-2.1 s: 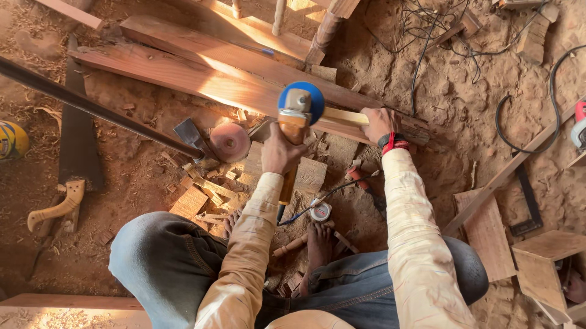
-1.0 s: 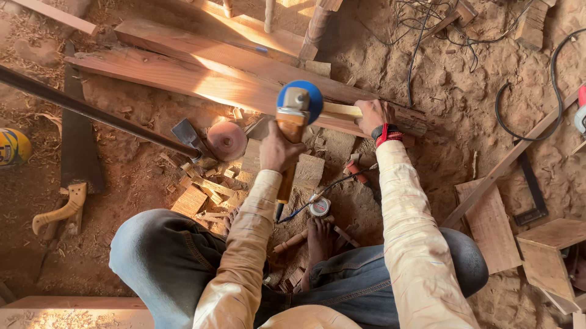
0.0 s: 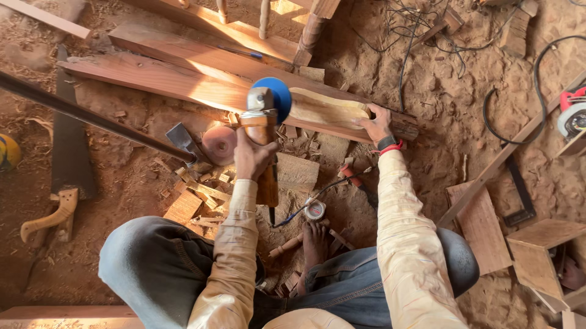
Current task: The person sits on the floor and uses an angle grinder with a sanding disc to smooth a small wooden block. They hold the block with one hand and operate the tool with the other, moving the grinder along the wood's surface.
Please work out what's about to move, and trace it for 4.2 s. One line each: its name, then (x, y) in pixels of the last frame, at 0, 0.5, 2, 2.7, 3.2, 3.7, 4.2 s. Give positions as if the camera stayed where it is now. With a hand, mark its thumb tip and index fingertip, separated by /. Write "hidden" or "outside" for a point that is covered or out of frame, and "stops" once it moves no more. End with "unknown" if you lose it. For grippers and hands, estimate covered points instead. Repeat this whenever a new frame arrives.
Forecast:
orange angle grinder with blue sanding disc: (261, 131) (247, 131) (268, 125) (276, 125) (272, 123) (253, 127) (283, 130)
small pale curved wooden block: (326, 110) (309, 113) (318, 119) (321, 119) (319, 119) (318, 115) (324, 122)
left hand: (275, 144)/(252, 131) (264, 142)/(240, 133) (281, 138)/(259, 122) (289, 140)/(267, 119) (287, 135)/(265, 114) (267, 137)/(244, 125) (294, 143)/(272, 125)
right hand: (348, 118)/(356, 108) (338, 125)/(338, 111) (342, 131)/(344, 110) (342, 131)/(344, 111) (340, 130)/(343, 110) (330, 125)/(331, 109) (334, 130)/(338, 110)

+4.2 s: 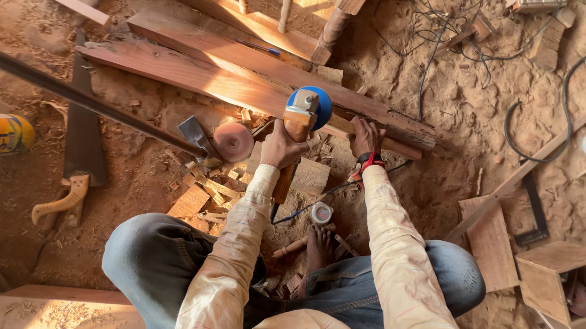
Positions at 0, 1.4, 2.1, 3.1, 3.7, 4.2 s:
small pale curved wooden block: (339, 124) (333, 118) (338, 118) (346, 118) (347, 114) (354, 113)
left hand: (307, 146)/(286, 125) (300, 153)/(274, 132) (302, 155)/(279, 131) (311, 155)/(286, 129) (308, 151)/(290, 124) (307, 150)/(296, 127)
right hand: (348, 133)/(355, 113) (340, 123)/(339, 109) (343, 124)/(341, 111) (341, 124)/(339, 114) (344, 125)/(345, 115) (348, 125)/(351, 114)

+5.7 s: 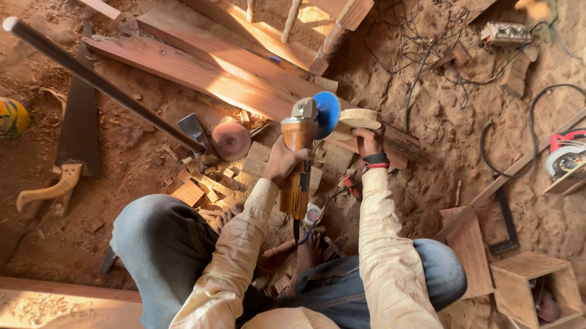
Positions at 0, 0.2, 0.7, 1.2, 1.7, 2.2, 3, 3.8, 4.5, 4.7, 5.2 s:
orange angle grinder with blue sanding disc: (299, 139) (302, 134) (304, 136) (312, 135) (305, 131) (311, 136) (285, 126) (280, 127) (286, 127) (261, 128) (264, 125)
small pale curved wooden block: (355, 120) (357, 120) (357, 121) (363, 120) (359, 121) (365, 119) (345, 117) (334, 121) (336, 121) (326, 117) (322, 113)
left hand: (311, 152)/(300, 134) (315, 155)/(303, 133) (317, 153)/(307, 136) (324, 152)/(312, 133) (316, 147)/(310, 135) (323, 148)/(315, 139) (300, 141)/(282, 122) (294, 145)/(272, 127) (300, 141)/(280, 125) (276, 138)/(259, 127) (279, 140)/(259, 123)
right hand: (356, 127)/(357, 115) (355, 128)/(357, 115) (356, 130)/(358, 116) (355, 129)/(360, 113) (360, 128)/(365, 114) (362, 127)/(366, 111) (352, 124)/(368, 105) (344, 132)/(354, 121) (341, 129)/(349, 120) (344, 128)/(355, 118) (329, 122)/(347, 111)

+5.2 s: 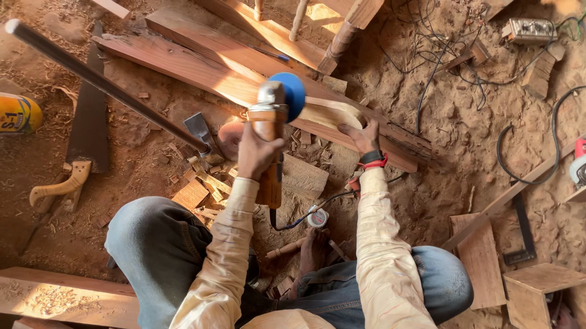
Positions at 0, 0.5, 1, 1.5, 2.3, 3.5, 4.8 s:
orange angle grinder with blue sanding disc: (268, 126) (309, 124) (286, 125) (284, 125) (273, 131) (284, 133) (286, 133)
small pale curved wooden block: (330, 113) (343, 117) (337, 115) (340, 116) (332, 126) (333, 131) (335, 132)
left hand: (284, 141)/(263, 124) (316, 146)/(294, 119) (300, 141)/(282, 119) (296, 139)/(283, 121) (285, 144)/(263, 130) (293, 146)/(272, 129) (295, 148)/(274, 129)
right hand: (337, 123)/(356, 112) (335, 118)/(336, 110) (333, 122)/(341, 113) (338, 125)/(348, 115) (347, 141)/(356, 130) (348, 143)/(353, 134) (346, 142)/(352, 132)

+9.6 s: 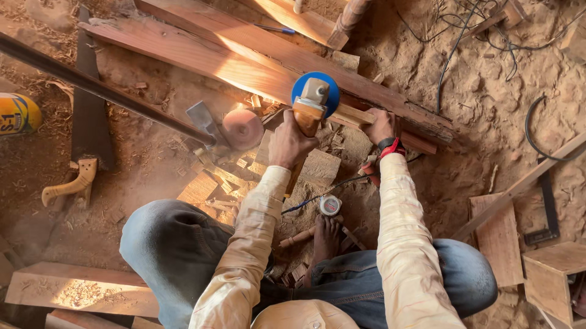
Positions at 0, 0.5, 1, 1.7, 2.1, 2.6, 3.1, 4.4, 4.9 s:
orange angle grinder with blue sanding disc: (307, 121) (307, 120) (304, 119) (272, 114) (296, 126) (295, 128) (280, 120) (304, 126) (303, 126)
small pale curved wooden block: (351, 114) (351, 114) (349, 114) (350, 115) (349, 115) (348, 118) (339, 122) (346, 127) (346, 127)
left hand: (312, 139)/(291, 117) (312, 140)/(292, 119) (312, 138)/(289, 118) (289, 128)/(266, 115) (311, 139)/(287, 126) (308, 142)/(286, 127) (294, 136)/(270, 119) (312, 143)/(293, 122) (313, 142)/(291, 123)
right hand: (360, 124)/(364, 111) (360, 125)/(365, 112) (360, 124)/(364, 111) (372, 130)/(372, 112) (365, 127)/(370, 114) (368, 127)/(367, 115) (357, 132)/(359, 121) (354, 135)/(359, 129) (355, 134)/(359, 132)

